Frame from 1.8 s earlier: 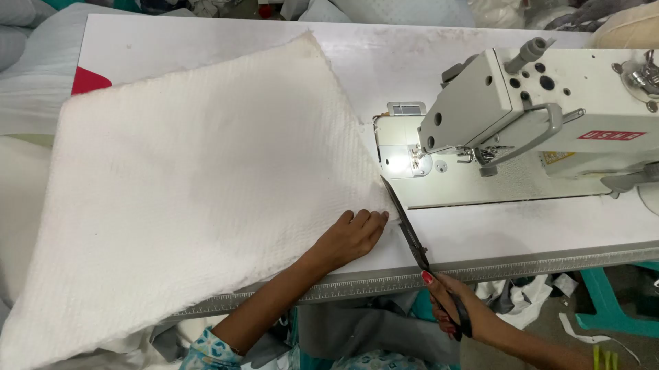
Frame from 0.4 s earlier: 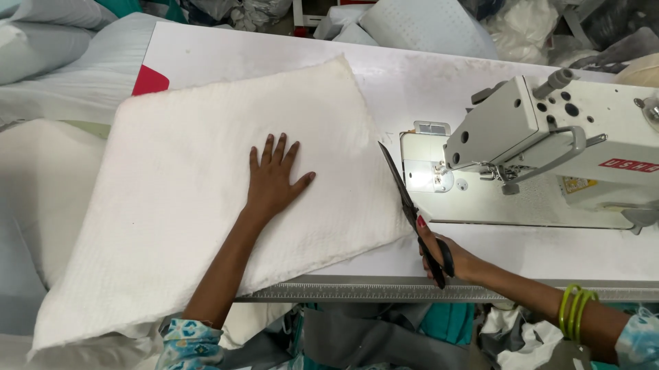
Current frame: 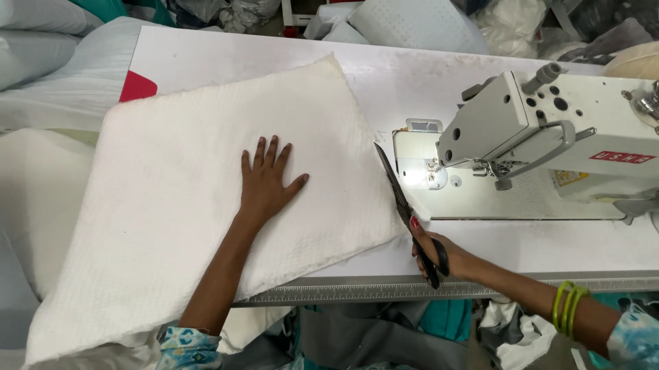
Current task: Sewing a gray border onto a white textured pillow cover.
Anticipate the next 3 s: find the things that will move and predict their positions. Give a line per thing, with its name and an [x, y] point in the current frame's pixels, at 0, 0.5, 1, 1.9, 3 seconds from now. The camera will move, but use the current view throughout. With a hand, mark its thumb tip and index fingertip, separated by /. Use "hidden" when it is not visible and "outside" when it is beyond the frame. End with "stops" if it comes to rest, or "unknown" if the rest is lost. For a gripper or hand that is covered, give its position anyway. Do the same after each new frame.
large black scissors: [408, 218] [392, 186] [396, 185] [372, 141] [366, 121]
right hand: [416, 222]/[417, 252] [389, 186]/[400, 217] [406, 174]/[410, 221] [378, 121]/[382, 173] [361, 126]/[373, 152]

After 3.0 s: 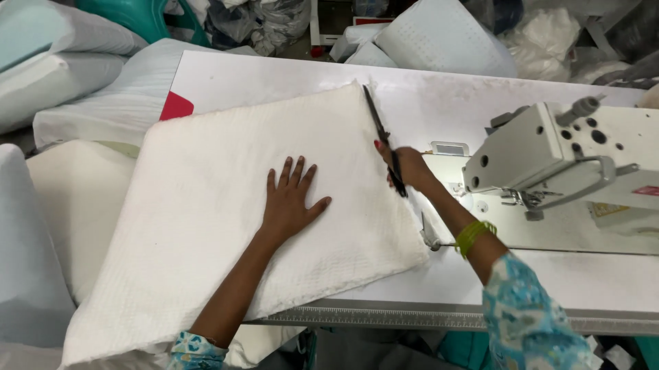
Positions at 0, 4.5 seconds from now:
large black scissors: [385, 142] [387, 343]
white textured fabric panel: [252, 211] [299, 208]
left hand: [328, 201]/[312, 167] [388, 279]/[380, 276]
right hand: [380, 147]/[393, 172] [425, 360]/outside

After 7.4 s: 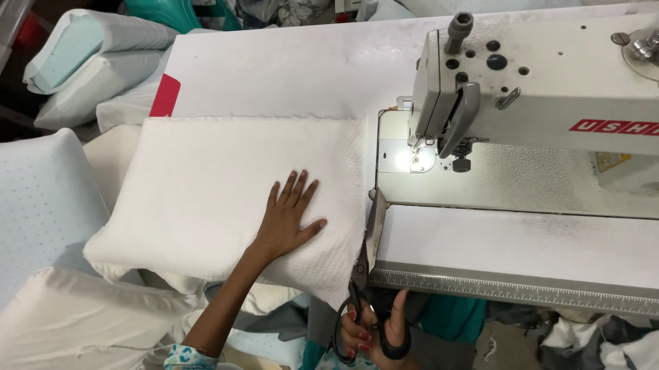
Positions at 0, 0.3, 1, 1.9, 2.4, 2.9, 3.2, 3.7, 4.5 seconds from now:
large black scissors: [364, 272] [363, 272] [364, 261] [370, 230] [495, 260] [582, 281] [579, 264] [579, 230] [571, 207]
white textured fabric panel: [245, 200] [246, 203] [243, 205] [239, 207] [239, 184] [254, 153] [248, 160] [240, 157] [192, 118]
left hand: [325, 223]/[314, 182] [324, 225]/[314, 184] [319, 245]/[314, 203] [311, 261]/[311, 219] [284, 199]/[276, 160] [320, 265]/[323, 248] [318, 277]/[318, 259] [309, 276]/[315, 251] [268, 185]/[256, 158]
right hand: [408, 289]/[352, 314] [392, 286]/[357, 313] [390, 281]/[360, 304] [410, 245]/[362, 270] unknown

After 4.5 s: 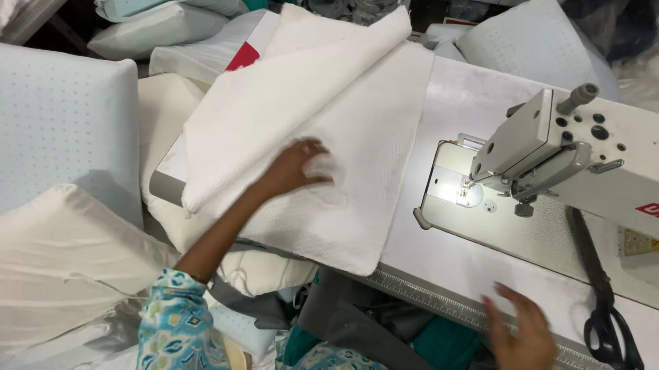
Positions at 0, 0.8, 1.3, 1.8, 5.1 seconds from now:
white textured fabric panel: [278, 98] [283, 72] outside [588, 122] hidden
white textured fabric panel: [350, 175] [316, 163] [327, 163] [311, 147] [311, 147]
left hand: [323, 182]/[319, 154] [228, 81]/[231, 71] outside [582, 95]/[577, 104] [98, 294]/[96, 281]
right hand: [487, 306]/[500, 291] [345, 257]/[361, 221] [352, 270]/[369, 237] [349, 283]/[357, 259] unknown

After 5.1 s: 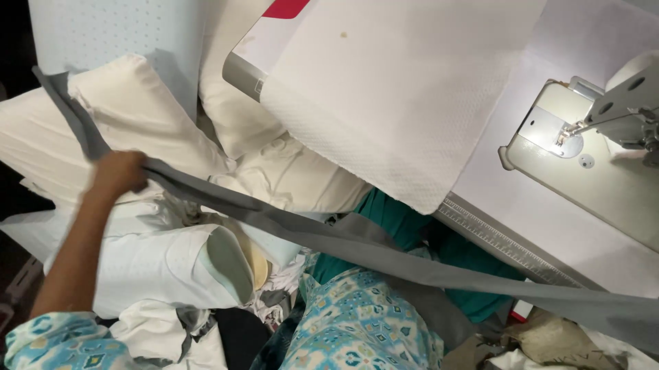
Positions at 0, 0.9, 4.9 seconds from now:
gray fabric strip: [335, 242] [414, 263] [447, 158]
left hand: [144, 192]/[143, 179] [441, 246]/[459, 229] [528, 61]/[521, 58]

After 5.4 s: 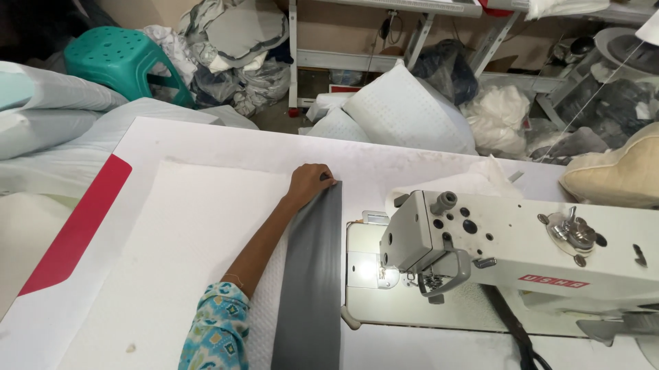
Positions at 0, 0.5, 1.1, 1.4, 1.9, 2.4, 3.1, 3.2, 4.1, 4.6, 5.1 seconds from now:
white textured fabric panel: [185, 267] [194, 264] [236, 304] [245, 308] [241, 312] [239, 316] [240, 309] [240, 308] [245, 292] [224, 281] [241, 291]
gray fabric strip: [313, 283] [309, 293] [349, 349] [354, 351] [354, 352] [355, 356] [357, 347] [357, 344] [353, 331] [338, 345] [347, 332]
left hand: [334, 182]/[329, 180] [334, 192]/[337, 182] [385, 302]/[388, 271] [386, 299]/[385, 269] [385, 297]/[379, 268] [384, 296]/[375, 265] [336, 332]/[340, 308] [336, 334]/[344, 315] [348, 306]/[343, 281] [344, 264]/[338, 240] [368, 235]/[374, 235]

